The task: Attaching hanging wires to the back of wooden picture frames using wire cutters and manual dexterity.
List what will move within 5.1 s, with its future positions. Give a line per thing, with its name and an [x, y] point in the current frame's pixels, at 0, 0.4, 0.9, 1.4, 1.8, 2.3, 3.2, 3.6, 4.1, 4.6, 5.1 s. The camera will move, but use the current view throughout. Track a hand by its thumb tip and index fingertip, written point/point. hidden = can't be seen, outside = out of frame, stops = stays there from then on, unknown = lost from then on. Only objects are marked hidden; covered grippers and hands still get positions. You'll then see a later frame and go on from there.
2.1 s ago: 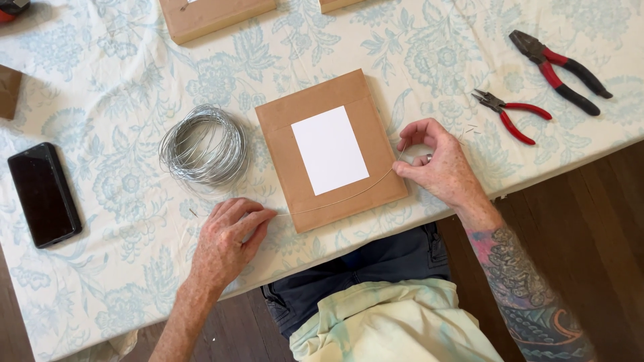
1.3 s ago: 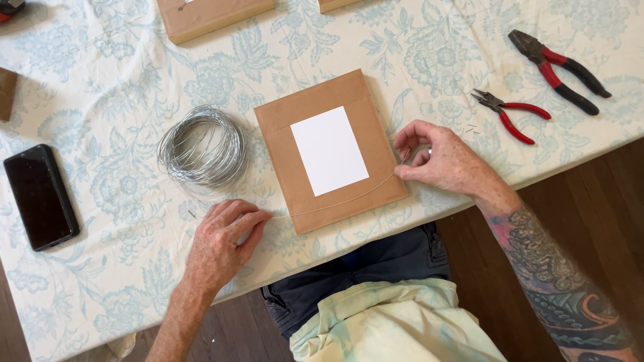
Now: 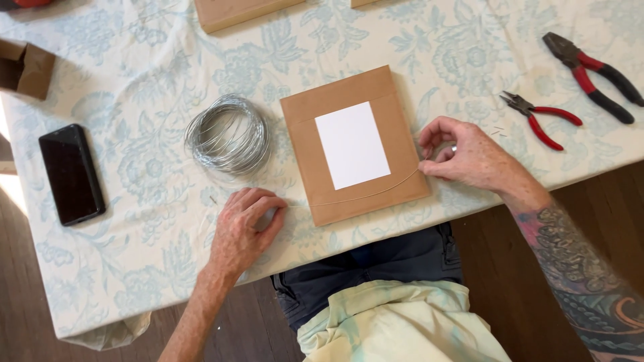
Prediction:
small red-handled wire cutters: [535, 116] [535, 116] [535, 116] [535, 116] [538, 111] [346, 189] [277, 165] [280, 163] [310, 134] [209, 214] [276, 113]
short length of silver wire: [366, 195] [367, 197] [368, 197] [344, 204] [300, 177] [275, 143] [255, 144] [251, 142] [246, 152] [244, 153] [241, 155]
left hand: [282, 208]/[283, 206] [284, 210]/[285, 208] [283, 209]/[281, 207] [281, 211]/[283, 212] [268, 199]/[270, 205] [258, 182]/[260, 182] [251, 170]/[247, 170] [248, 172]/[246, 171] [240, 175]/[234, 173] [245, 171]/[240, 168] [237, 168]/[234, 164]
right hand: [422, 167]/[421, 151] [418, 169]/[424, 143] [424, 168]/[424, 149] [423, 157]/[417, 139] [527, 128]/[538, 111] [329, 201]/[323, 201] [279, 177]/[284, 167] [277, 171]/[294, 168] [285, 131]/[279, 136] [193, 199]/[177, 191] [233, 132]/[237, 142]

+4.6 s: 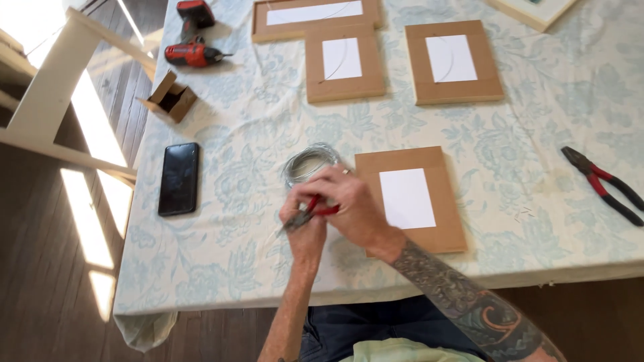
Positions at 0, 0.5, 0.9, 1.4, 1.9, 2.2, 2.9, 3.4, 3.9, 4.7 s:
small red-handled wire cutters: [310, 212] [370, 154] [437, 161] [454, 218] [478, 248] [575, 195] [565, 193] stops
coil of silver wire: [313, 166] [313, 166] [315, 172] [271, 147] stops
short length of silver wire: [338, 178] [335, 179] hidden hidden hidden [409, 172] [430, 227] [414, 238] [410, 236] [412, 241]
left hand: [326, 196]/[324, 192] [327, 189]/[326, 185] [357, 220]/[336, 166] [315, 178]/[312, 151] [442, 193]/[446, 183] [400, 189]/[405, 181] [399, 228]/[402, 220] [362, 233]/[366, 229] [362, 226]/[355, 223] [358, 234]/[345, 211]
right hand: [299, 199]/[294, 190] [338, 160]/[334, 169] [407, 165]/[405, 167] [435, 226]/[432, 234] [464, 254]/[462, 260] [561, 198]/[584, 200] [471, 228]/[459, 228] [457, 226]/[455, 226] [452, 226]/[459, 215] [464, 232]/[462, 218]

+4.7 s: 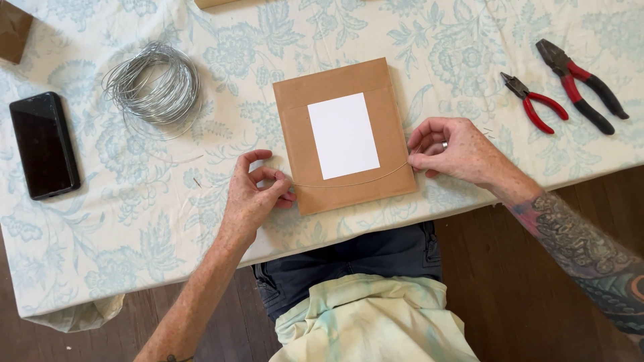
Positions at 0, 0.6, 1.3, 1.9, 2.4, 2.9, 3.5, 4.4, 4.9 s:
small red-handled wire cutters: [531, 100] [531, 100] [531, 100] [531, 100] [531, 100] [531, 100] [533, 94] [437, 196] [447, 196]
short length of silver wire: [352, 184] [352, 185] [353, 184] [351, 184] [392, 147] [411, 170] [423, 107] [508, 117] [446, 146]
left hand: [286, 185]/[271, 156] [284, 186]/[270, 155] [281, 183]/[270, 157] [284, 187]/[267, 153] [386, 263]/[385, 261] [399, 177]/[406, 158] [421, 160]/[424, 142] [447, 222]/[458, 181] [431, 208]/[404, 183]
right hand: [412, 166]/[410, 148] [410, 165]/[409, 146] [410, 161]/[409, 148] [410, 165]/[409, 145] [433, 81]/[467, 78] [403, 190]/[437, 181] [529, 106]/[534, 94] [437, 204]/[426, 175] [493, 192]/[435, 151]

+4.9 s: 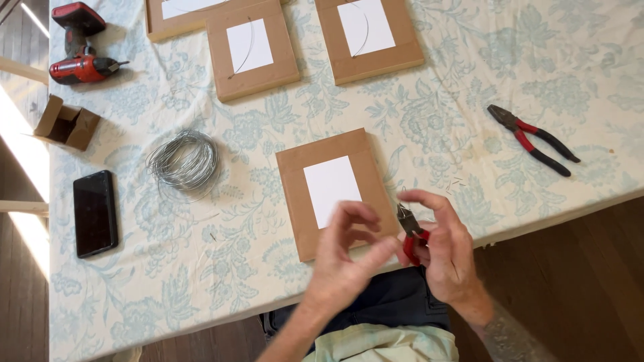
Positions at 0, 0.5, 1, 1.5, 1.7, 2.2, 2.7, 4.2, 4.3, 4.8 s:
small red-handled wire cutters: [413, 232] [403, 240] [380, 261] [373, 262] [373, 261] [367, 253] [367, 258] [348, 229] [340, 226] [309, 224]
short length of silver wire: [404, 193] [412, 211] [421, 232] [446, 265] [452, 263] [450, 266] [447, 266] [456, 263] [434, 216] [362, 180]
left hand: [396, 242]/[375, 223] [418, 247]/[416, 240] [399, 273]/[398, 278] [392, 268]/[410, 259] [388, 263]/[395, 274] [386, 258]/[378, 286] [387, 259]/[394, 288] [360, 232]/[358, 263] [351, 227]/[353, 257] [320, 225]/[327, 242]
right hand: [438, 226]/[401, 198] [423, 236]/[421, 167] [397, 229]/[389, 219] [399, 232]/[390, 228] [399, 231]/[391, 226] [390, 226]/[383, 225] [389, 227]/[383, 224] [377, 204]/[375, 207] [390, 205]/[385, 201] [558, 159]/[554, 161]

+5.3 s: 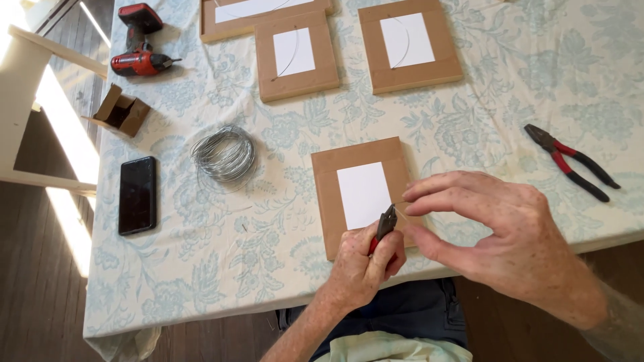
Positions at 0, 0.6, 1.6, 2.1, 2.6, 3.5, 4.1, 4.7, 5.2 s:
small red-handled wire cutters: [382, 230] [397, 255] [409, 261] [411, 261] [399, 253] [403, 258] [404, 255] [403, 259] [402, 261]
short length of silver wire: [418, 213] [498, 258] [530, 277] [528, 278] [515, 275] [498, 264] [503, 264] [500, 252] [501, 261]
left hand: [396, 233]/[392, 264] [411, 258]/[398, 289] [424, 268]/[412, 299] [425, 267]/[414, 298] [412, 261]/[400, 265] [416, 260]/[405, 289] [418, 259]/[404, 296] [417, 264]/[403, 296] [415, 265]/[402, 293]
right hand: [407, 227]/[409, 216] [440, 233]/[431, 220] [436, 248]/[435, 228] [436, 242]/[436, 221] [430, 239]/[433, 262] [435, 234]/[437, 240] [441, 241]/[437, 220] [444, 242]/[436, 224] [435, 257]/[428, 262]

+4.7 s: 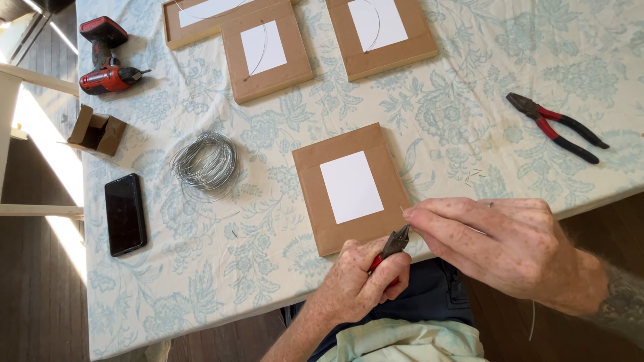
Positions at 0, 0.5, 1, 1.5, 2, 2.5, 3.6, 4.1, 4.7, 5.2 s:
short length of silver wire: [483, 233] [487, 241] [504, 249] [502, 244] [488, 236] [509, 250] [515, 246] [514, 252] [488, 234] [516, 255]
left hand: [402, 254]/[393, 288] [401, 254]/[391, 284] [407, 256]/[393, 288] [406, 251]/[394, 289] [407, 255]/[394, 286] [405, 255]/[393, 293] [409, 261]/[397, 292] [414, 261]/[401, 302] [413, 257]/[401, 298] [410, 261]/[401, 291]
right hand: [425, 229]/[413, 213] [419, 245]/[413, 250] [423, 232]/[417, 238] [427, 236]/[422, 207] [426, 234]/[415, 229] [416, 247]/[420, 218] [429, 248]/[422, 238] [432, 251]/[434, 224] [424, 241]/[432, 202] [427, 243]/[425, 252]

